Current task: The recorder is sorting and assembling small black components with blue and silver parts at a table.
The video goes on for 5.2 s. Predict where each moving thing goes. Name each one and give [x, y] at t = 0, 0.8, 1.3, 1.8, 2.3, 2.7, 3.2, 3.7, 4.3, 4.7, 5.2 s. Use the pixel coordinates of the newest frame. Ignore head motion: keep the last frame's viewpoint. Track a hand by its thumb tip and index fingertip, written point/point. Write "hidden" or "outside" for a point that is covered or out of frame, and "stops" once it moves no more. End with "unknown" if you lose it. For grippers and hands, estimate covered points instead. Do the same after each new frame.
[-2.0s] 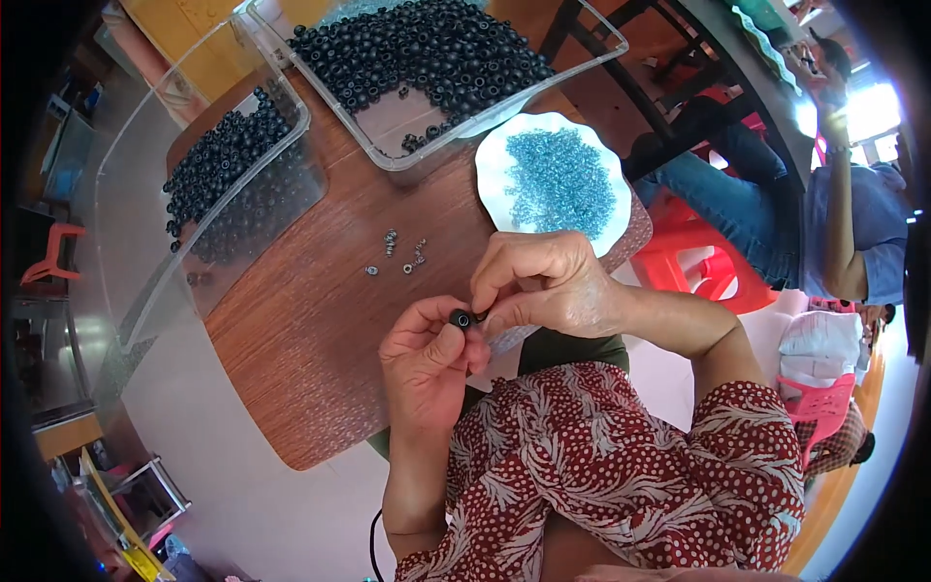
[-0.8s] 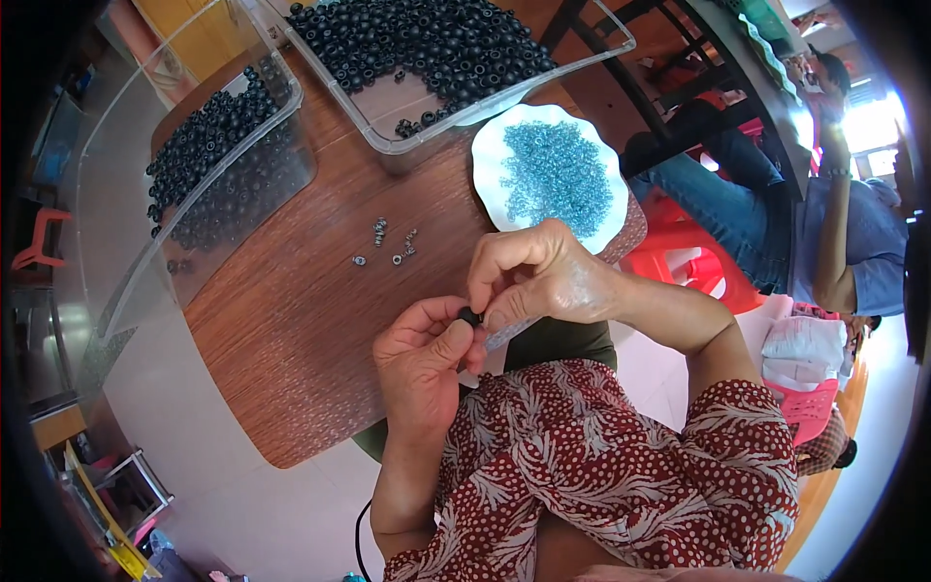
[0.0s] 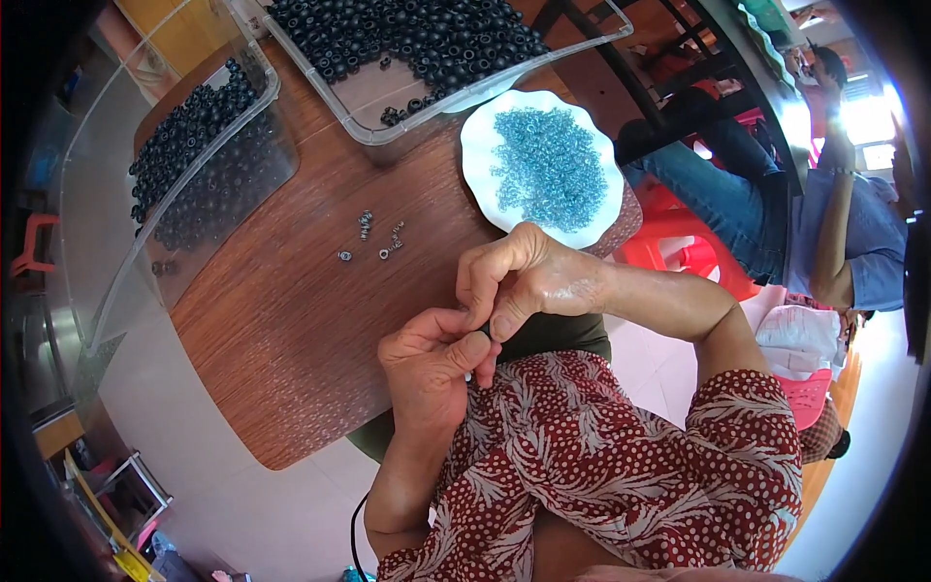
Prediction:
black round cord-lock shell: [483, 332] [199, 276] hidden hidden hidden hidden hidden hidden hidden hidden hidden
black round cord-lock shell: hidden hidden hidden hidden hidden hidden hidden [404, 81] [418, 299] [387, 303] [407, 309]
left hand: [480, 334]/[478, 320] [206, 285]/[181, 263] [143, 207]/[97, 196] [367, 265]/[353, 245] [363, 261]/[355, 247] [354, 255]/[349, 240] [359, 252]/[354, 239] [359, 250]/[352, 234] [428, 310]/[408, 279] [383, 316]/[381, 287] [417, 322]/[391, 289]
right hand: [497, 341]/[475, 323] [459, 282]/[441, 262] [433, 265]/[409, 252] [410, 49]/[405, 50] [407, 102]/[406, 100] [415, 106]/[412, 107] [415, 112]/[408, 115] [427, 92]/[408, 78] [438, 294]/[427, 278] [428, 305]/[416, 281] [431, 314]/[422, 305]

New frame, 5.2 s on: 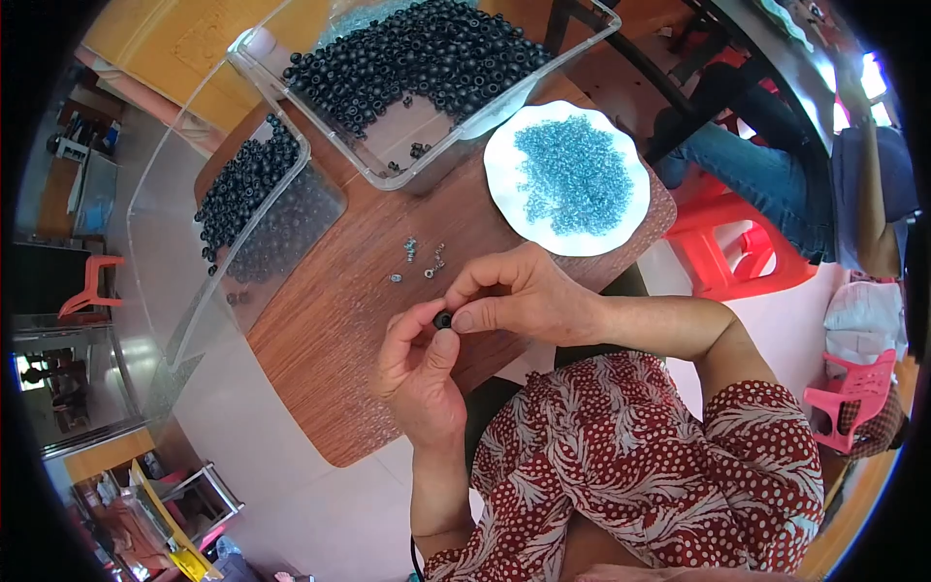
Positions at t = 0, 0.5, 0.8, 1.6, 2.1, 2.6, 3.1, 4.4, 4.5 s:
black round cord-lock shell: [442, 320] [444, 325] [439, 329] [418, 322] [432, 324] [408, 324] [425, 325] [434, 319] [435, 321]
small black plunger: hidden hidden hidden [454, 312] [437, 328] [422, 342] [440, 347] [458, 328] [458, 328]
small silver spring: [429, 274] [429, 274] [429, 274] [429, 274] [429, 274] [429, 297] [429, 328] [434, 320] [436, 321]
left hand: [452, 331]/[429, 304] [447, 332]/[433, 317] [441, 332]/[430, 320] [424, 328]/[418, 317] [425, 327]/[425, 316] [401, 330]/[407, 321] [418, 335]/[427, 317] [427, 327]/[434, 312] [429, 328]/[436, 313]
right hand: [461, 323]/[456, 316] [464, 330]/[456, 316] [466, 320]/[456, 307] [463, 306]/[460, 299] [455, 346]/[449, 335] [448, 272]/[429, 268] [445, 331]/[434, 316] [467, 340]/[461, 320] [468, 340]/[462, 320]

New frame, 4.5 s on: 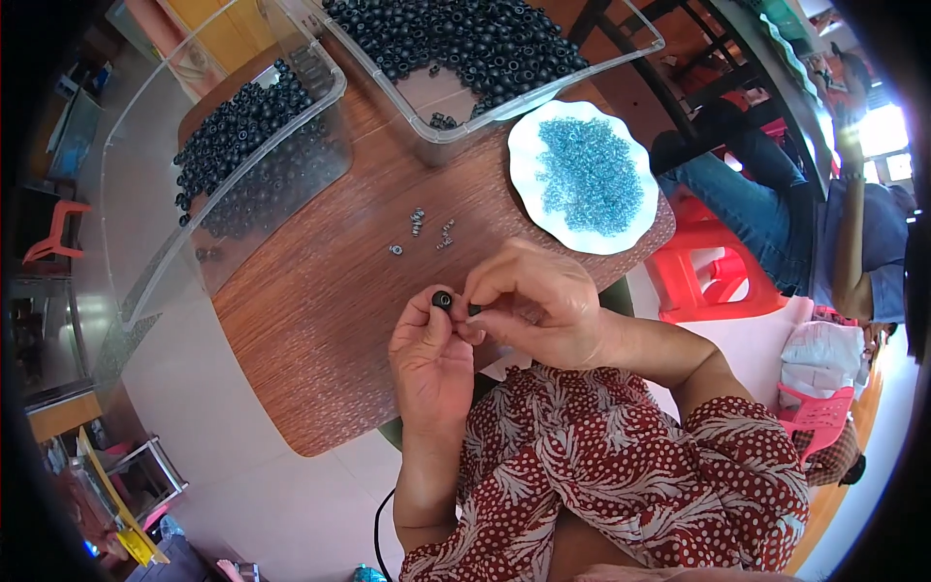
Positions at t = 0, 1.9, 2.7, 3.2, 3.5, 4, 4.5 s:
black round cord-lock shell: [441, 300] [491, 313] [507, 331] [457, 317] [287, 254] hidden hidden
left hand: [434, 307]/[441, 292] [483, 318]/[490, 302] [509, 336]/[512, 324] [460, 319]/[456, 305] [303, 260]/[287, 237] [264, 180]/[224, 152] [385, 234]/[370, 217]
right hand: [481, 323]/[482, 300] [505, 324]/[490, 296] [517, 340]/[509, 328] [519, 300]/[500, 284] [566, 251]/[552, 241] [475, 52]/[466, 44] [414, 78]/[410, 74]

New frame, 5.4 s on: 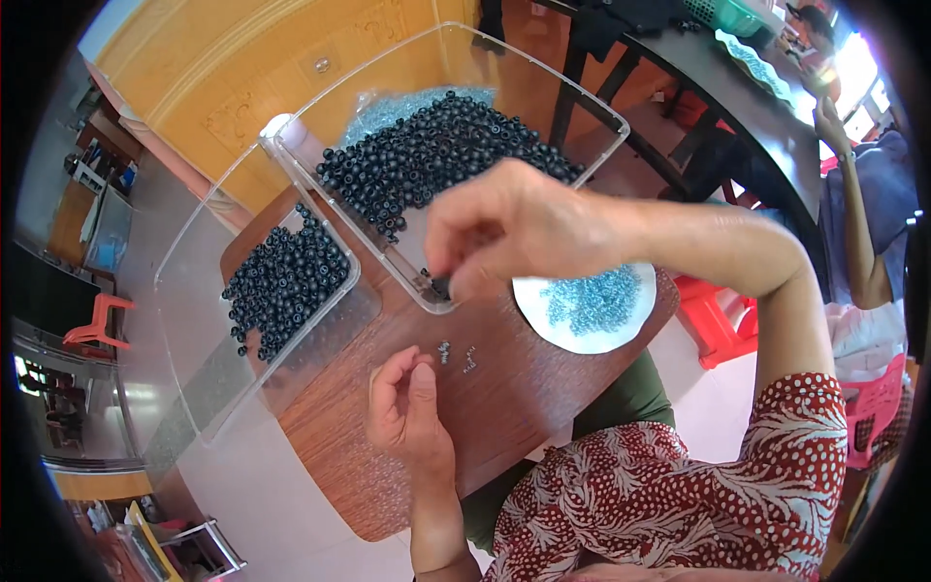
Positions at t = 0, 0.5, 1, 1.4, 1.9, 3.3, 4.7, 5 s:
black round cord-lock shell: [441, 287] [484, 400] [483, 410] [491, 420] [492, 420] [426, 390] [443, 382] [417, 407]
left hand: [422, 368]/[411, 354] [471, 407]/[465, 389] [477, 422]/[474, 396] [477, 432]/[491, 405] [481, 426]/[491, 409] [423, 397]/[430, 383] [433, 389]/[442, 374] [410, 415]/[419, 400]
right hand: [463, 292]/[448, 274] [497, 400]/[484, 390] [500, 409]/[485, 396] [505, 429]/[488, 406] [511, 424]/[504, 409] [432, 189]/[429, 190] [474, 326]/[458, 317] [512, 371]/[506, 364]

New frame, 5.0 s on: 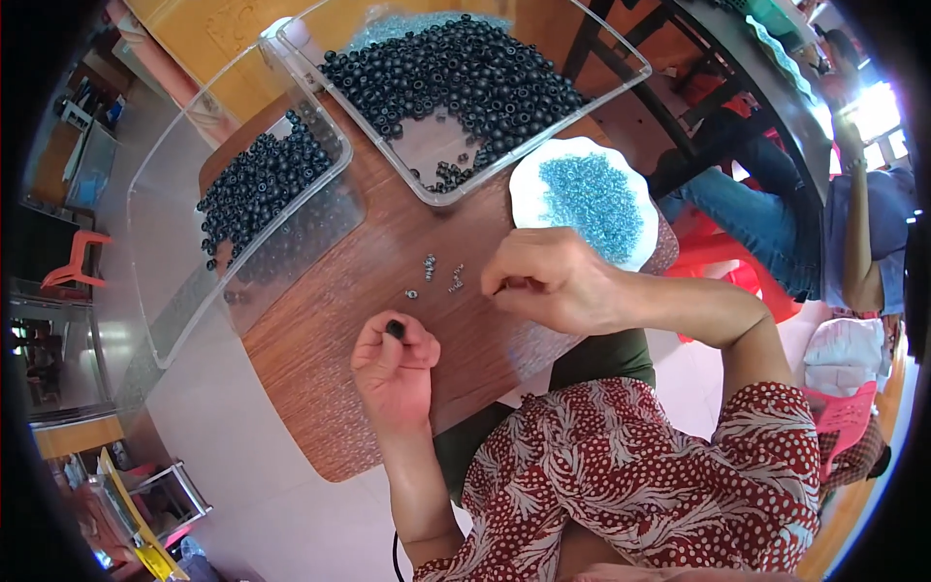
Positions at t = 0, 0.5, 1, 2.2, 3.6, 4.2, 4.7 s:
black round cord-lock shell: [394, 329] [399, 330] [408, 329] [457, 335] [466, 328] [471, 327] [477, 327]
small silver spring: [452, 288] [452, 288] hidden [460, 334] [469, 328] hidden hidden
left hand: [386, 337]/[397, 321] [388, 335]/[401, 324] [397, 337]/[408, 321] [442, 341]/[462, 325] [455, 332]/[465, 316] [463, 332]/[468, 316] [477, 332]/[477, 320]
right hand: [505, 295]/[499, 286] [476, 292]/[465, 281] [481, 301]/[476, 293] [491, 333]/[478, 313] [488, 325]/[480, 315] [484, 324]/[486, 317] [484, 324]/[493, 316]

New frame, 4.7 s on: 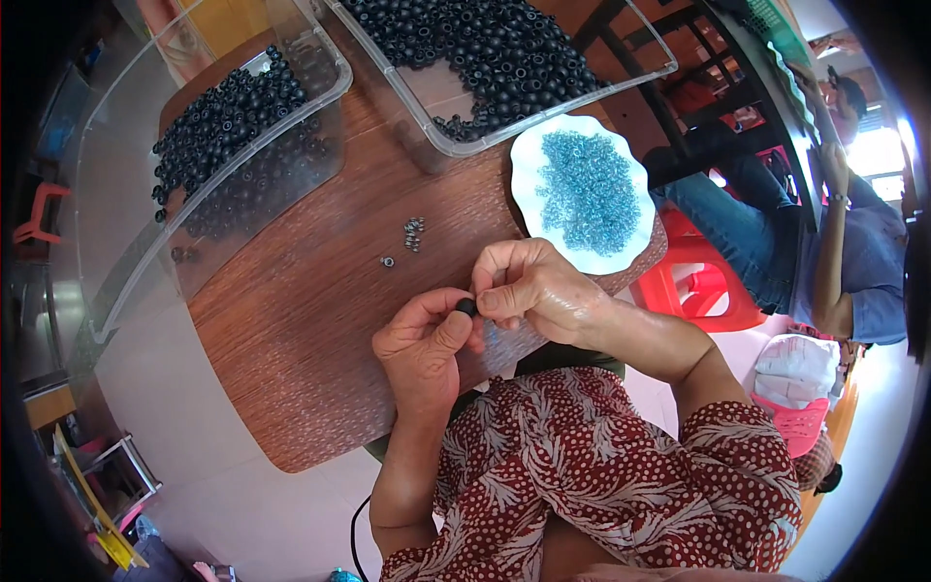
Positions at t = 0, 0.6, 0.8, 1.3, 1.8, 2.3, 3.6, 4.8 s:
black round cord-lock shell: [465, 307] [448, 315] [435, 321] [189, 230] hidden hidden hidden hidden
black round cord-lock shell: hidden [440, 113] [440, 113] [440, 113] [440, 113] hidden [461, 341] [407, 332]
left hand: [466, 313]/[465, 298] [450, 323]/[452, 307] [427, 338]/[437, 311] [192, 240]/[171, 221] [311, 238]/[281, 208] [359, 250]/[352, 235] [424, 336]/[454, 318] [395, 336]/[404, 317]
right hand: [475, 304]/[484, 296] [461, 309]/[472, 309] [491, 283]/[492, 310] [596, 179]/[599, 184] [448, 88]/[434, 83] [405, 149]/[398, 132] [484, 339]/[462, 316] [419, 258]/[429, 236]

